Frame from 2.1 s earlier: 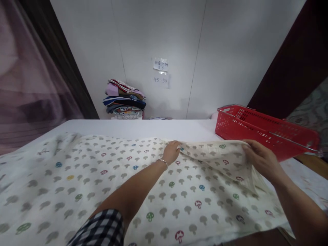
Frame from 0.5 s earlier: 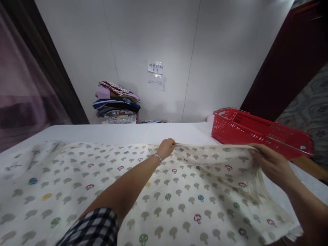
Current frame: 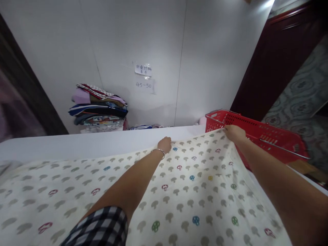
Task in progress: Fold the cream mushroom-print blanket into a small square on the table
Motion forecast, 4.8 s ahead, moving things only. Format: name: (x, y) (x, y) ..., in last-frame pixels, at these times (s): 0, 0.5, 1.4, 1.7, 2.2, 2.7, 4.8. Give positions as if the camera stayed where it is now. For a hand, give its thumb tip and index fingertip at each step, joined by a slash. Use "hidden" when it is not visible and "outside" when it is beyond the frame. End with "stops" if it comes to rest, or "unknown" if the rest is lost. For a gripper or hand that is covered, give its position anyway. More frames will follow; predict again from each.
cream mushroom-print blanket: (151, 195) (151, 197) (151, 198) (148, 206) (144, 208) (144, 188) (142, 216)
left hand: (169, 143)/(170, 143) (167, 148)/(170, 147) (176, 171)/(176, 161) (175, 181)/(173, 169) (174, 180)/(173, 169) (175, 182)/(173, 170) outside/(120, 229)
right hand: (225, 130)/(224, 131) (207, 140)/(209, 139) (226, 173)/(227, 166) (257, 195)/(258, 192) (263, 196)/(261, 191) (202, 165)/(204, 158) unknown

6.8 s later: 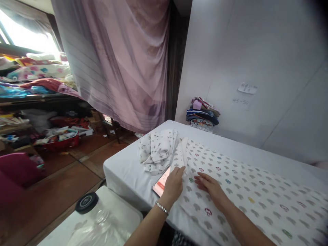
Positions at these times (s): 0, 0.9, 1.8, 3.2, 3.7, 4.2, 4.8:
cream mushroom-print blanket: (249, 195) (241, 182) (248, 195) (254, 203) (255, 205) stops
left hand: (177, 180)/(186, 169) (180, 139)/(179, 136) (194, 176)/(197, 178) (197, 161)/(198, 162) (200, 179)/(208, 171) (208, 178)/(206, 179) (205, 183)/(205, 182)
right hand: (201, 177)/(198, 174) (222, 194)/(218, 183) (214, 171)/(207, 172) (207, 181)/(205, 176) (208, 179)/(207, 176) (208, 179)/(207, 176) (210, 177)/(207, 172)

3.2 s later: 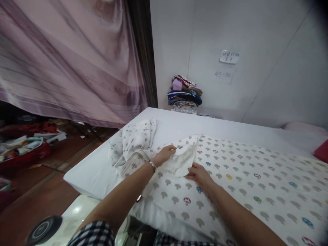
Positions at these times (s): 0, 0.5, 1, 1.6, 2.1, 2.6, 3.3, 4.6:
cream mushroom-print blanket: (231, 183) (231, 185) (232, 187) (232, 187) (231, 182) (227, 175) (215, 164) (214, 167)
left hand: (175, 152)/(177, 151) (179, 170)/(187, 160) (186, 169)/(185, 170) (184, 173)/(185, 172) (177, 148)/(176, 150) (163, 120)/(163, 119) (162, 123)/(161, 124) (162, 123)/(161, 124)
right hand: (187, 170)/(186, 165) (187, 169)/(186, 165) (188, 168)/(187, 165) (189, 166)/(187, 162) (194, 162)/(192, 156) (211, 151)/(208, 146) (198, 132)/(196, 134) (200, 136)/(199, 137)

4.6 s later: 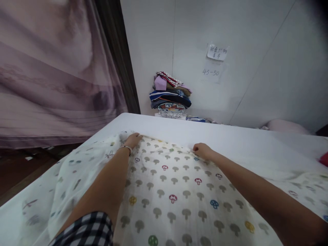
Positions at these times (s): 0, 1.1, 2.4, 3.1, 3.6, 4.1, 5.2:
cream mushroom-print blanket: (220, 202) (219, 197) (210, 184) (232, 203) (229, 208) (210, 193) (223, 198)
left hand: (141, 136)/(141, 138) (142, 136)/(141, 137) (141, 135)/(141, 136) (150, 139)/(148, 132) (161, 153)/(159, 144) unknown
right hand: (195, 152)/(194, 152) (193, 145)/(191, 144) (139, 171)/(144, 156) (144, 170)/(148, 155) (241, 164)/(233, 159) outside outside

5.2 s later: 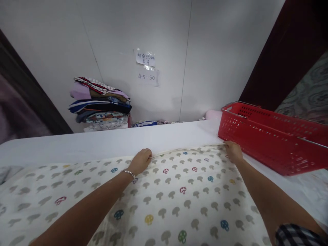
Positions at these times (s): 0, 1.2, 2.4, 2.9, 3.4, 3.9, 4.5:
cream mushroom-print blanket: (146, 205) (146, 206) (145, 206) (145, 205) (146, 207) (148, 202) (152, 199)
left hand: (149, 158)/(151, 159) (152, 146)/(152, 147) (165, 149)/(165, 151) (163, 149)/(161, 150) (160, 144)/(161, 144) (162, 148)/(162, 148) (162, 147)/(162, 147)
right hand: (225, 144)/(222, 143) (225, 140)/(223, 139) (230, 139)/(227, 137) (232, 137)/(229, 134) unknown

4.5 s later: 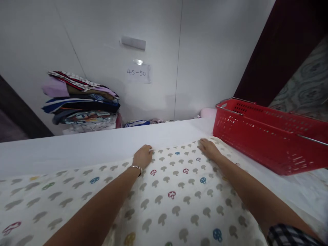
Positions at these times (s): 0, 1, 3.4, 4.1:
cream mushroom-print blanket: (138, 212) (144, 217) outside outside
left hand: (151, 151)/(152, 150) (150, 154)/(149, 156) outside outside

